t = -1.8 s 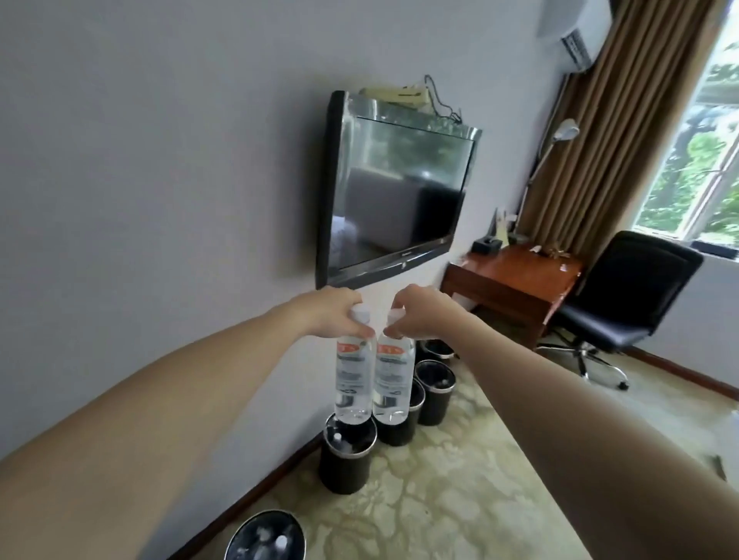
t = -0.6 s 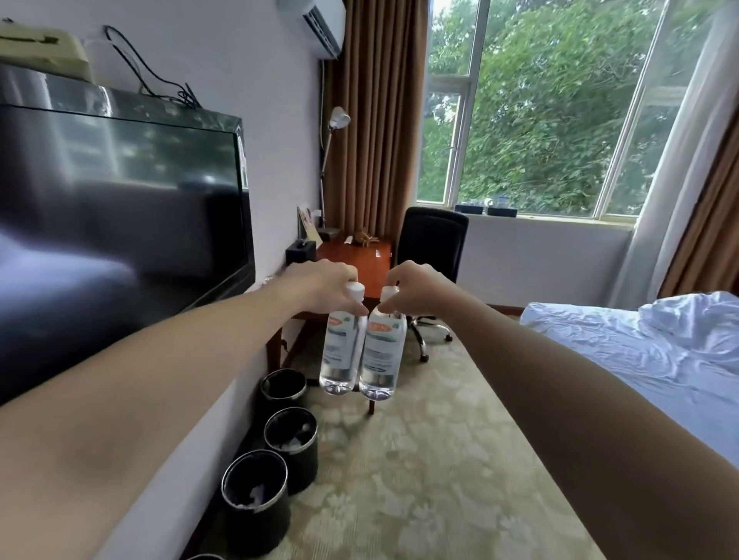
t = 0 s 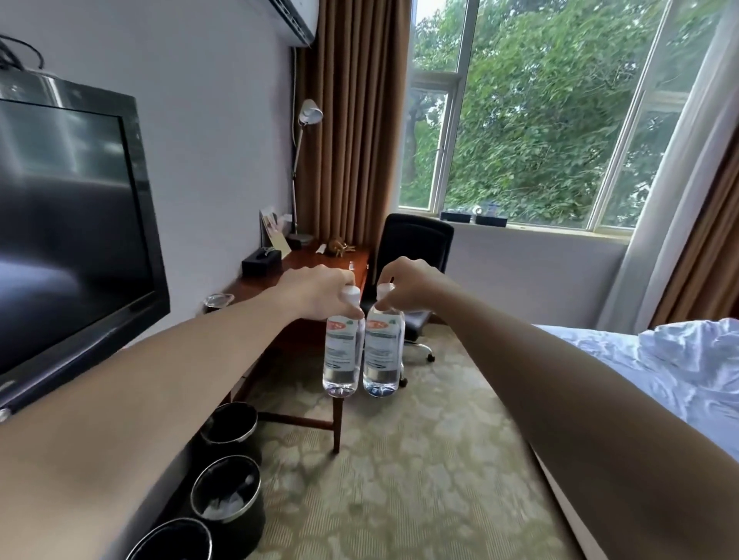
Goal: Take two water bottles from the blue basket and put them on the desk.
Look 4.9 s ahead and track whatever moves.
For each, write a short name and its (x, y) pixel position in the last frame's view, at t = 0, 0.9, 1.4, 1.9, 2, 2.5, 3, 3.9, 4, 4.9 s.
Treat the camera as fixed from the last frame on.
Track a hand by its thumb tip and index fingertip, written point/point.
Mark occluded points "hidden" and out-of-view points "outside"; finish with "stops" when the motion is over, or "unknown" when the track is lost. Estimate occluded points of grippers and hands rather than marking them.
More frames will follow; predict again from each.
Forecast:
clear water bottle with white cap: (342, 346) (351, 265) (346, 249) (331, 248) (324, 249) (289, 249) (259, 258) (229, 267) stops
clear water bottle with white cap: (383, 345) (371, 267) (363, 248) (345, 245) (338, 246) (299, 247) (267, 257) (235, 264) stops
left hand: (367, 312)/(351, 293) (363, 249)/(353, 241) (354, 234)/(346, 229) (335, 235)/(326, 230) (328, 235)/(319, 231) (292, 240)/(282, 236) (259, 252)/(251, 249) (226, 262)/(219, 260) (225, 262)/(218, 260) (219, 261)/(219, 258)
right hand: (374, 305)/(377, 287) (367, 249)/(367, 239) (357, 233)/(355, 224) (339, 233)/(335, 227) (331, 234)/(326, 228) (293, 238)/(288, 234) (263, 249)/(256, 248) (230, 258)/(223, 257) stops

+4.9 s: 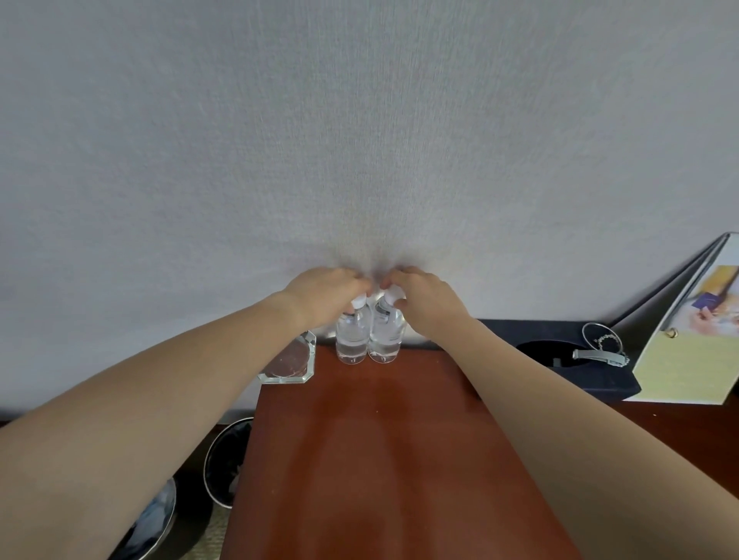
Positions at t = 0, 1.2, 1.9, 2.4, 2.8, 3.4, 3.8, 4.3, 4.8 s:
clear water bottle with white cap: (353, 333) (354, 335) (351, 337) (349, 336) (350, 338) (346, 339) (350, 333) (347, 330) (339, 327)
left hand: (345, 297)/(368, 289) (368, 303)/(348, 289) (366, 298)/(344, 290) (367, 299)/(342, 294) (378, 307)/(341, 292) (341, 316)/(354, 306) (346, 307)/(352, 290) (338, 301)/(348, 287) (341, 305)/(351, 272)
right hand: (402, 297)/(383, 285) (402, 301)/(384, 287) (385, 303)/(390, 287) (368, 302)/(396, 294) (364, 306)/(389, 283) (397, 305)/(375, 292) (397, 300)/(379, 287) (382, 301)/(382, 283) (368, 300)/(375, 274)

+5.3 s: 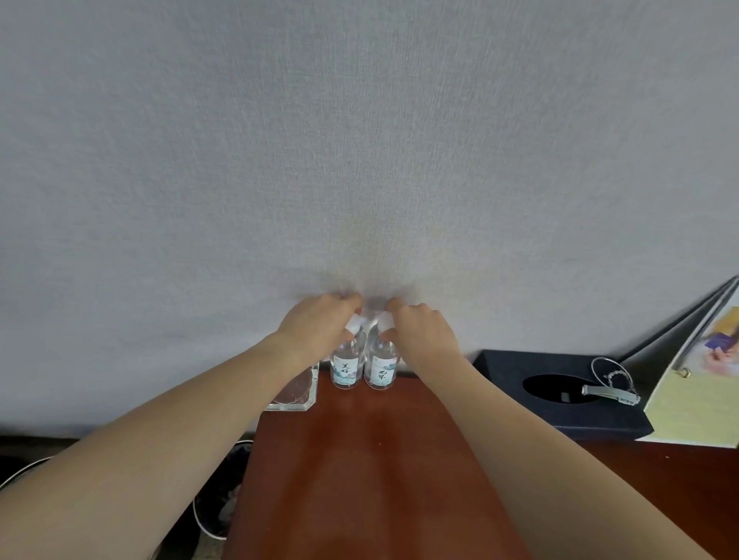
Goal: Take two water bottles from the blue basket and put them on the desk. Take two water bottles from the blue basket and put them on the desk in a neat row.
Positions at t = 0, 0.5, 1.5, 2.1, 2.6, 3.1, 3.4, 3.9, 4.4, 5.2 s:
clear water bottle with white cap: (346, 358) (346, 356) (307, 431) hidden hidden hidden hidden hidden hidden hidden
clear water bottle with white cap: (382, 357) (381, 356) (345, 449) hidden hidden hidden hidden hidden hidden hidden
left hand: (346, 327)/(355, 308) (346, 326)/(353, 306) outside unknown
right hand: (383, 326)/(391, 307) (393, 324)/(389, 307) (183, 289)/(198, 268) unknown

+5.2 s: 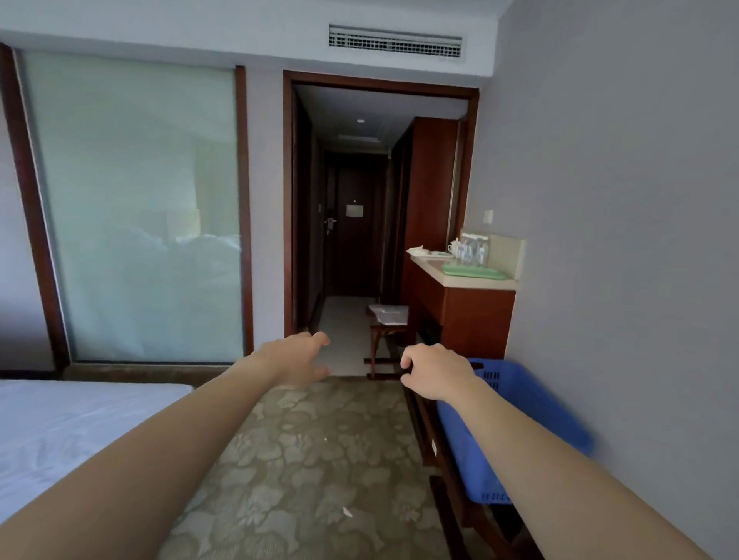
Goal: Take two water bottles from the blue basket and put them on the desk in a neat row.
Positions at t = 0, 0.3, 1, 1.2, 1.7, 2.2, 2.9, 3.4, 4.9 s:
left hand: (330, 367)/(327, 338) (337, 358)/(332, 335) (350, 308)/(351, 294) (359, 309)/(361, 297) (388, 301)/(391, 291) (423, 296)/(426, 289) (470, 312)/(478, 310) (475, 363)/(485, 366) (481, 452)/(477, 459)
right hand: (403, 372)/(401, 363) (399, 363)/(396, 355) (392, 323)/(393, 318) (400, 324)/(402, 321) (423, 313)/(425, 311) (453, 307)/(457, 305) (490, 326)/(496, 328) (490, 380)/(497, 385) unknown

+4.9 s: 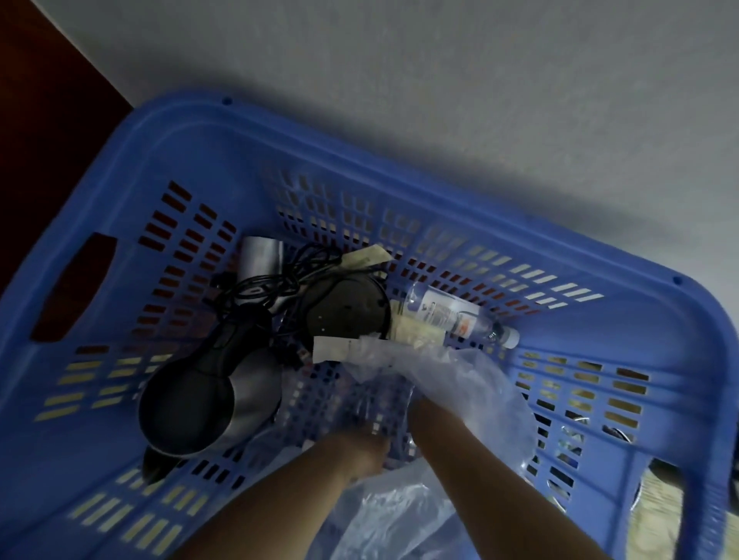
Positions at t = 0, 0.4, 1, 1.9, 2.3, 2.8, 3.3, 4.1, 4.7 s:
crumpled clear plastic wrap: hidden hidden (396, 447) outside outside hidden hidden hidden hidden

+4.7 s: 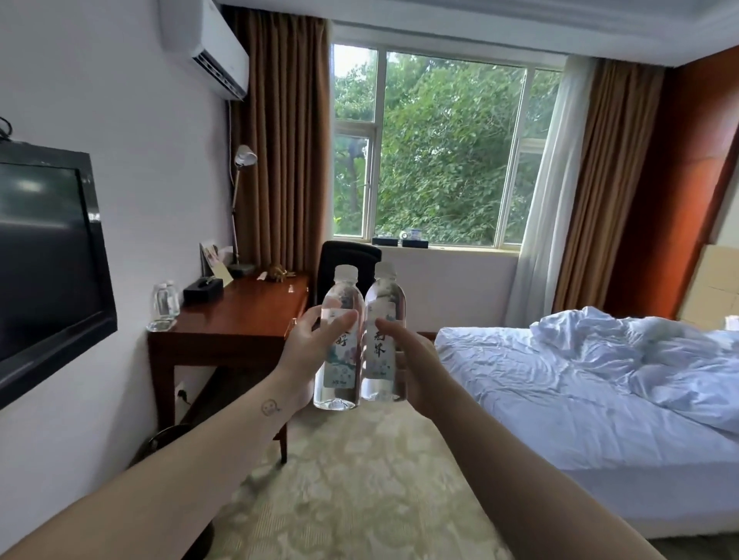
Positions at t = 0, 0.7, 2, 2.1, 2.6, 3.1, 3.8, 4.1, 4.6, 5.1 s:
clear water bottle with white cap: (339, 343) (392, 291) (329, 259) (328, 257) (327, 247) (314, 247) (281, 244) (268, 248) (238, 249) (216, 268)
clear water bottle with white cap: (383, 336) (417, 288) (345, 256) (343, 255) (339, 244) (323, 245) (289, 241) (277, 244) (244, 246) (218, 265)
left hand: (359, 315)/(347, 311) (406, 273)/(386, 272) (336, 247)/(324, 247) (335, 245)/(322, 245) (333, 237)/(322, 236) (319, 237)/(307, 238) (286, 234)/(273, 235) (272, 239)/(259, 240) (242, 239)/(228, 244) (218, 260)/(204, 265)
right hand: (372, 327)/(367, 334) (410, 278)/(404, 280) (339, 248)/(338, 251) (337, 246)/(336, 250) (335, 237)/(332, 240) (320, 238)/(315, 242) (286, 235)/(282, 238) (273, 239)/(269, 242) (240, 241)/(236, 244) (217, 262)/(211, 265)

